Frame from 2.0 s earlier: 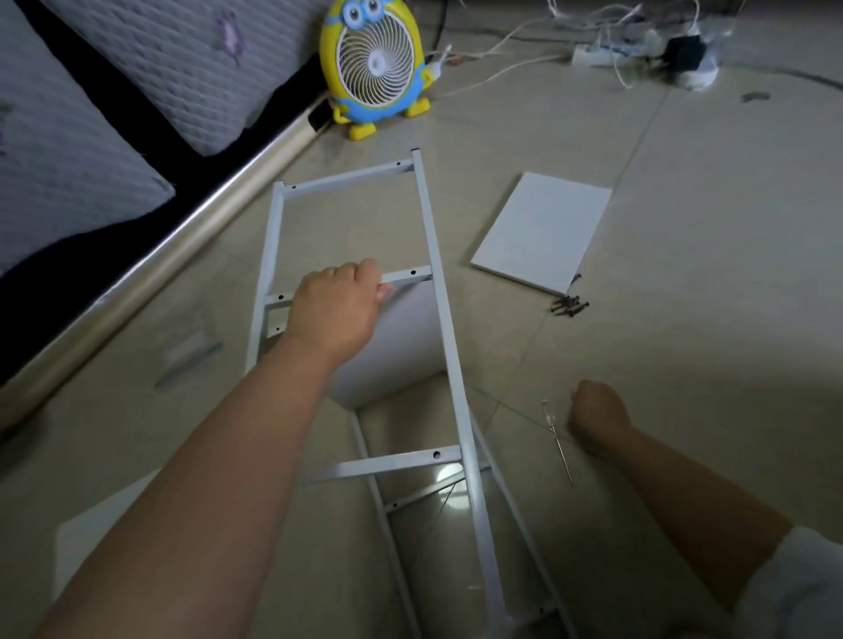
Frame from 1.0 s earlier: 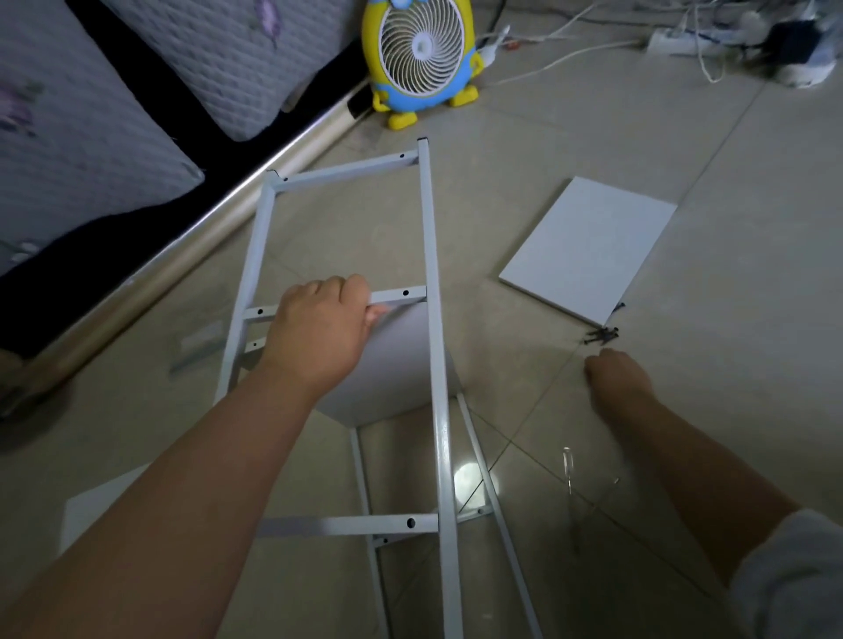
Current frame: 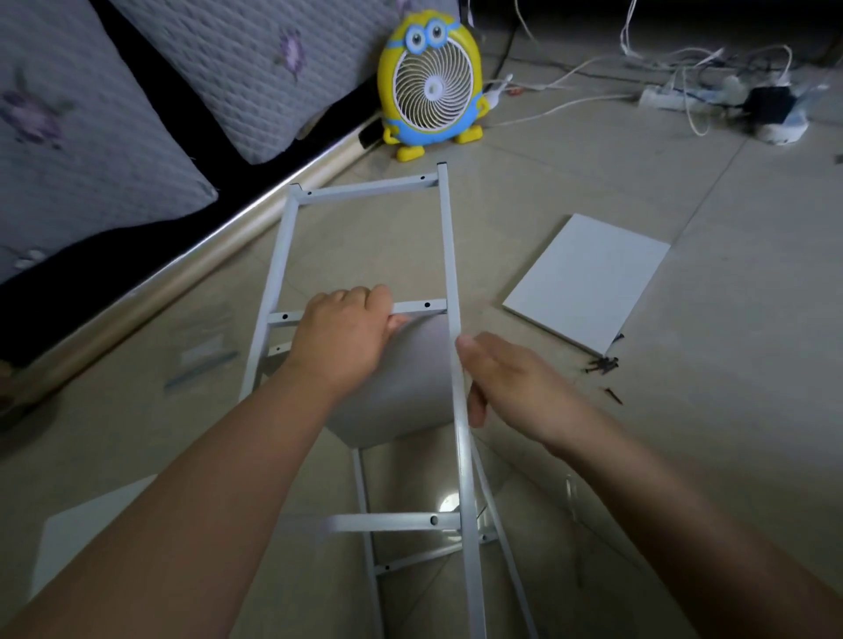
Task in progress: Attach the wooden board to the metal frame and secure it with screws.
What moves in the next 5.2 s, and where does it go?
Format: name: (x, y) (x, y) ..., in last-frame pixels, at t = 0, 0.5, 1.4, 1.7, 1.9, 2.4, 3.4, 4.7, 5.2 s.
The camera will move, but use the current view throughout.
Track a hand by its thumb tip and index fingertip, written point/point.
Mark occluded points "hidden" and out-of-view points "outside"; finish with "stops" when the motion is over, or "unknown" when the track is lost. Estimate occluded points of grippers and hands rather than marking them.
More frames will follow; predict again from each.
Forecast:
white metal ladder frame: (358, 422) (355, 409) (369, 403) (374, 405) (376, 404) (374, 408) (359, 416) (351, 400) (359, 409)
white wooden board: (398, 382) (381, 381) (384, 380) (386, 382) (387, 382) (389, 385) (382, 381) (371, 371) (365, 375)
left hand: (397, 314)/(366, 322) (377, 318)/(361, 294) (342, 314)/(350, 292) (347, 315)/(355, 293) (347, 318)/(356, 298) (349, 320)/(360, 303) (330, 330)/(349, 307) (338, 310)/(348, 297) (360, 310)/(351, 309)
right hand: (456, 331)/(453, 368) (456, 334)/(445, 357) (461, 316)/(443, 339) (452, 317)/(443, 337) (452, 314)/(447, 336) (443, 297)/(421, 307) (426, 295)/(412, 315) (418, 292)/(411, 325) (420, 299)/(421, 339)

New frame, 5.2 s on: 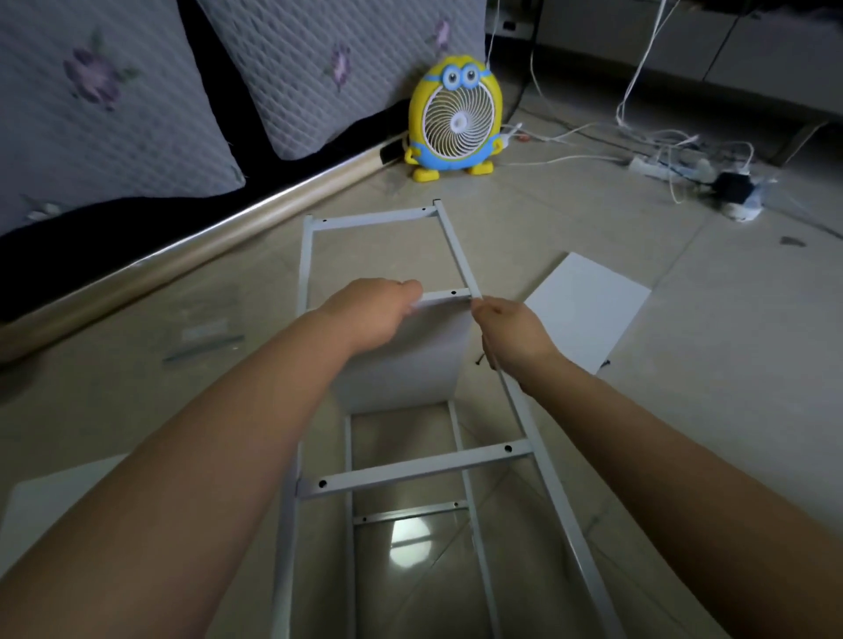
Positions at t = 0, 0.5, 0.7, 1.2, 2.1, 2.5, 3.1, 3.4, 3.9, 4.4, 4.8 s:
black screw: hidden hidden (458, 279) (463, 286) (456, 295) stops
left hand: (413, 301)/(402, 300) (417, 299)/(403, 298) (416, 299)/(405, 296) (416, 299)/(404, 295) (408, 303)/(412, 297) (407, 302)/(408, 297) (409, 304)/(412, 295) (417, 302)/(413, 291) (417, 303)/(394, 313) stops
right hand: (475, 297)/(477, 330) (468, 264)/(451, 243) (461, 262)/(456, 234) (470, 270)/(456, 266) (434, 276)/(456, 274) (458, 281)/(459, 284) (465, 280)/(470, 289) (466, 281)/(460, 282) (438, 278)/(461, 286) (433, 272)/(483, 314) (454, 286)/(449, 282)

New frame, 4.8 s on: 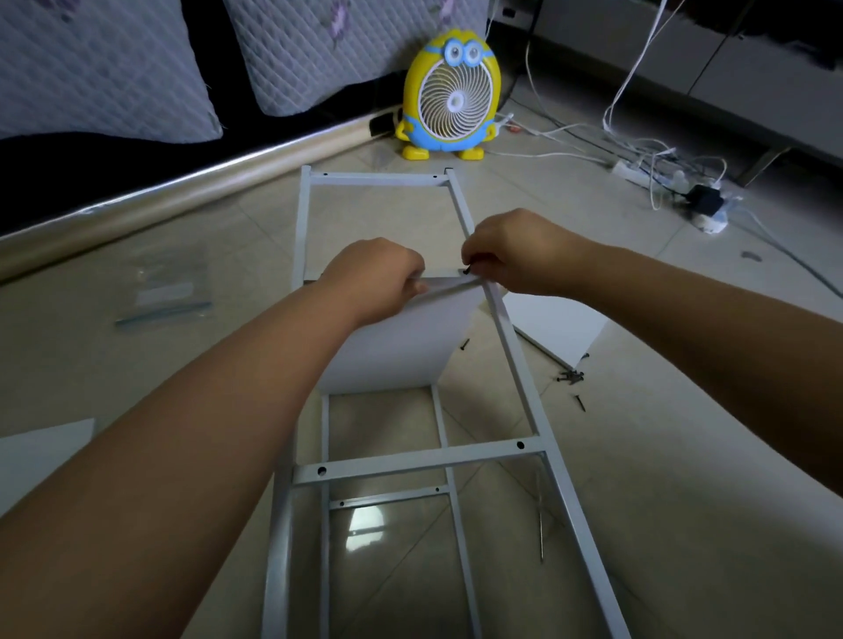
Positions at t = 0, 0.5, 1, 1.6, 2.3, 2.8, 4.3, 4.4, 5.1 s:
white metal ladder frame: (406, 375) (392, 372) (388, 369) (380, 372) (396, 381) (404, 379) stops
white wooden board: (395, 340) (396, 344) (415, 337) (414, 340) stops
clear-handled screwdriver: (540, 514) (540, 514) (540, 514) (604, 273) (537, 219) (515, 214) (483, 211) (488, 219) (491, 213)
left hand: (427, 273)/(398, 284) (424, 276)/(405, 276) (399, 292)/(385, 294) (398, 290)/(384, 293) (408, 273)/(403, 267) (406, 273)/(404, 268) (413, 275)/(414, 263) stops
right hand: (468, 259)/(460, 255) (467, 256)/(465, 263) (522, 449)/(537, 459) (631, 254)/(627, 246) (565, 168)/(559, 151) (521, 158)/(519, 148) (448, 175)/(486, 177) (480, 202)/(483, 195) (486, 194)/(489, 187)

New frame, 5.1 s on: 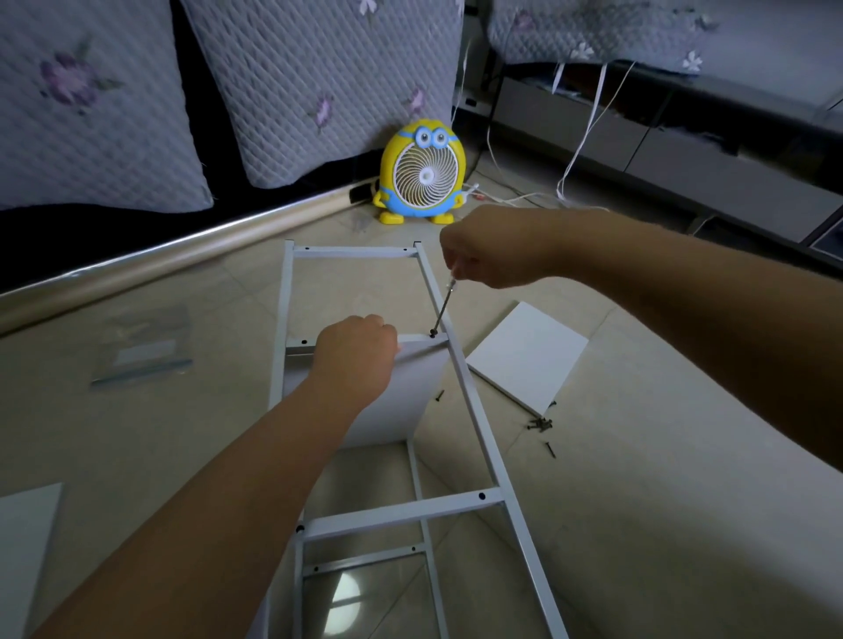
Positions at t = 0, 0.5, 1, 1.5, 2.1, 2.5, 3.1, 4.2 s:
white metal ladder frame: (382, 430) (382, 432) (382, 428) (380, 429) (382, 429) (377, 433) (371, 431) (353, 438)
clear-handled screwdriver: (450, 287) (444, 298) (456, 291) (447, 289) (447, 293) (450, 294) (452, 264) (466, 505)
left hand: (389, 331)/(386, 323) (389, 332)/(387, 328) (389, 327)/(385, 324) (389, 327)/(387, 321) (394, 325)/(386, 321) (395, 326)/(386, 322) (397, 326)/(389, 325) (379, 340)/(376, 339)
right hand: (448, 268)/(451, 261) (433, 264)/(462, 273) (458, 256)/(500, 280) (440, 274)/(448, 264) (443, 270)/(451, 264) (446, 260)/(474, 279) (463, 232)/(492, 257) (451, 407)/(442, 388)

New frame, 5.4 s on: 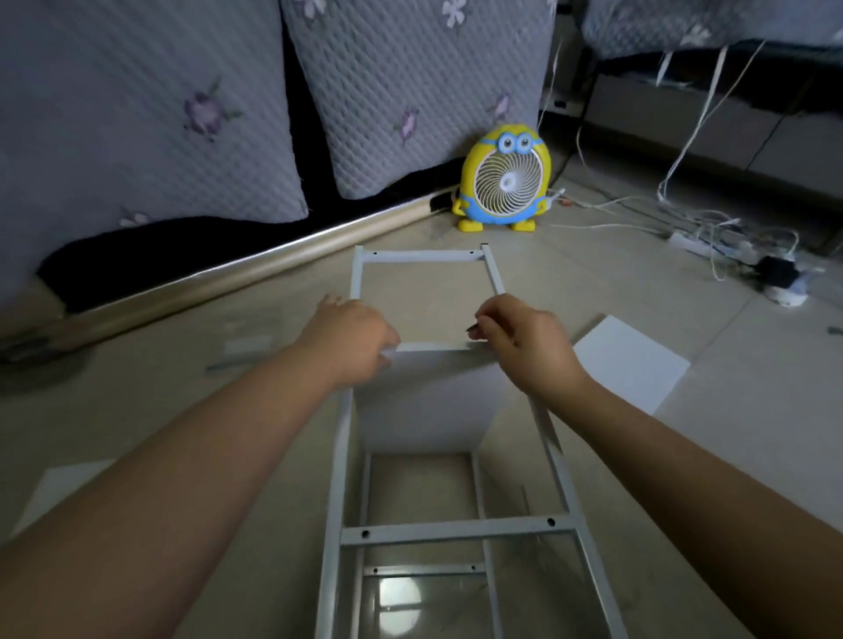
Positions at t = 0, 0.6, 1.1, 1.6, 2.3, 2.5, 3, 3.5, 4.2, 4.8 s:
white wooden board: (424, 402) (407, 398) (402, 405) (400, 404) (397, 410) (401, 401) (396, 406) (400, 409) (416, 401) (439, 402)
clear-handled screwdriver: (527, 507) (527, 507) (527, 507) (527, 507) (527, 507) (527, 507) (527, 507) (527, 507) (527, 507) (526, 437)
black screw: (473, 328) (382, 331) (372, 342) (365, 344) (370, 340) (371, 339) (361, 343) stops
left hand: (389, 354)/(386, 351) (367, 344)/(348, 318) (361, 356)/(363, 341) (365, 364)/(347, 341) (362, 372)/(351, 350) (362, 372)/(350, 349) (363, 371)/(353, 350) (360, 373)/(351, 354) (360, 375)/(373, 312) (364, 351)/(360, 332)
right hand: (481, 313)/(474, 317) (378, 312)/(374, 310) (369, 316)/(361, 312) (360, 330)/(355, 324) (341, 338)/(375, 335) (372, 332)/(360, 327) (355, 327)/(386, 342) (371, 341)/(372, 334) (526, 318)/(541, 331) (532, 549)/(535, 526)

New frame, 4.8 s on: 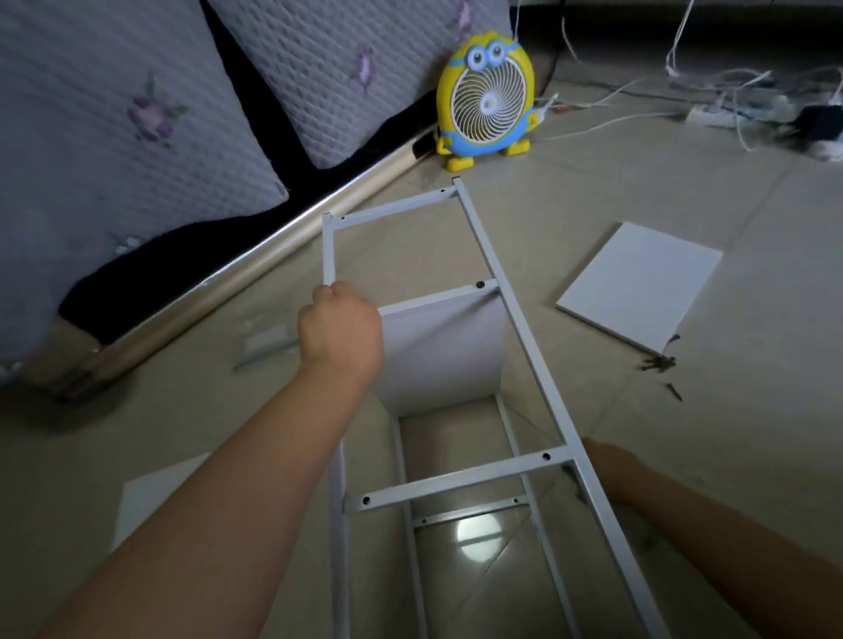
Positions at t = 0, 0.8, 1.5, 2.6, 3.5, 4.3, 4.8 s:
white wooden board: (439, 356) (424, 360) (402, 361) stops
clear-handled screwdriver: (526, 401) (466, 201) (260, 292) (274, 282) (277, 284) (242, 286) (277, 284)
left hand: (350, 322)/(346, 303) (341, 327)/(351, 317) (348, 331)/(334, 322) (349, 335)/(341, 314) (350, 344)/(339, 314) stops
right hand: (571, 475)/(572, 452) (490, 177)/(500, 188) (301, 233)/(330, 236) (313, 255)/(335, 241) (292, 255)/(313, 222) (296, 252)/(318, 257) (295, 248)/(334, 244)

